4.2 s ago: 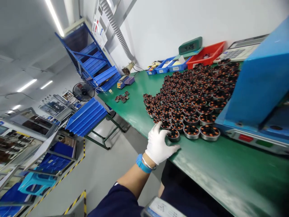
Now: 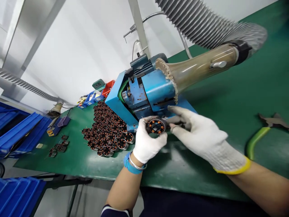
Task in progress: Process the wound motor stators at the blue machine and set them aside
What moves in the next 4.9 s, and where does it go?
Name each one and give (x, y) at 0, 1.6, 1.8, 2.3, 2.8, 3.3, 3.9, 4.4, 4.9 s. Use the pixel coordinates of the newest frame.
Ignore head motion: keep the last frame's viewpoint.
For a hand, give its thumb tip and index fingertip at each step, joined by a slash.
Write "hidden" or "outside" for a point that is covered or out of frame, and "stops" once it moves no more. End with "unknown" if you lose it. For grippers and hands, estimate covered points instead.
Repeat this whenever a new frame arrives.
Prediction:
copper-wound motor stator: (156, 127) (159, 129) (165, 133) (161, 131) (157, 127) (163, 129) (155, 125) (164, 126) (160, 115)
left hand: (166, 133)/(155, 120) (165, 135)/(155, 125) (169, 139)/(160, 129) (168, 135)/(156, 122) (172, 131)/(154, 122) (172, 138)/(161, 119) (161, 132)/(153, 116) (173, 132)/(159, 118) (170, 121)/(158, 107)
right hand: (171, 124)/(167, 108) (172, 126)/(168, 118) (164, 122)/(169, 124) (175, 111)/(184, 113) (172, 119)/(175, 116) (181, 114)/(178, 106) (173, 119)/(173, 112) (172, 117)/(174, 115) (162, 113)/(162, 109)

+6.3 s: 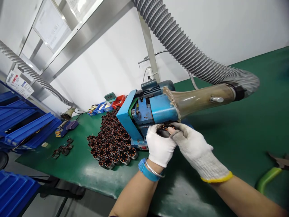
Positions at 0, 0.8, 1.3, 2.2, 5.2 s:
copper-wound motor stator: (166, 130) (171, 138) (177, 144) (173, 143) (70, 164)
left hand: (175, 130)/(168, 127) (187, 148)/(170, 133) (189, 156)/(173, 136) (184, 156)/(172, 137) (94, 172)/(86, 163)
right hand: (165, 128)/(166, 125) (171, 141)/(172, 131) (172, 138)/(171, 132) (172, 140)/(174, 133) unknown

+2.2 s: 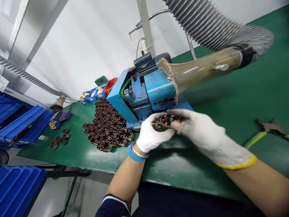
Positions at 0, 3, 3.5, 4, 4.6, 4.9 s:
copper-wound motor stator: (168, 121) (67, 154) hidden hidden hidden hidden
copper-wound motor stator: (107, 146) (107, 146) (109, 149) (158, 144) (164, 111) (163, 107)
left hand: (179, 132)/(167, 115) (94, 157)/(84, 150) (112, 152)/(111, 150) (154, 155)/(156, 142) (169, 114)/(162, 108) (168, 108)/(164, 108)

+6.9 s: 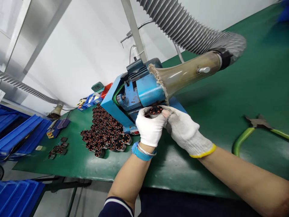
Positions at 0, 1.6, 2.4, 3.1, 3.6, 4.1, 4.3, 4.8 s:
copper-wound motor stator: (154, 112) (156, 123) (153, 115) (125, 161) (70, 158) hidden hidden hidden
copper-wound motor stator: (100, 153) (100, 153) (100, 153) (100, 153) (99, 157) (136, 158) (158, 135) (156, 127)
left hand: (170, 109)/(156, 108) (171, 124)/(155, 116) (166, 113)/(151, 110) (126, 167)/(131, 153) (99, 161)/(92, 156) (140, 168)/(131, 162) (153, 148)/(140, 129) (167, 132)/(155, 118)
right hand: (161, 110)/(157, 108) (160, 118)/(162, 114) (158, 114)/(157, 109) unknown

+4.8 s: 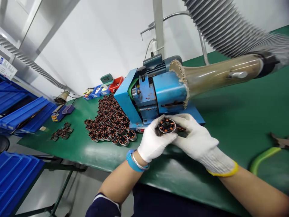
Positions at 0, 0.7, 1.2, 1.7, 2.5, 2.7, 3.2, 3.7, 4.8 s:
copper-wound motor stator: (167, 127) (164, 131) (156, 127) (155, 128) (166, 123) (170, 117) (172, 110) (173, 111) (170, 126)
left hand: (179, 135)/(167, 118) (165, 136)/(166, 122) (169, 130)/(153, 122) (170, 133)/(153, 124) unknown
right hand: (168, 131)/(165, 119) (171, 139)/(159, 121) (176, 137)/(174, 115) (197, 110)/(197, 114) (165, 133)/(165, 118) (168, 123)/(165, 115) (171, 116)/(167, 114) (170, 119)/(169, 116) (175, 123)/(176, 117)

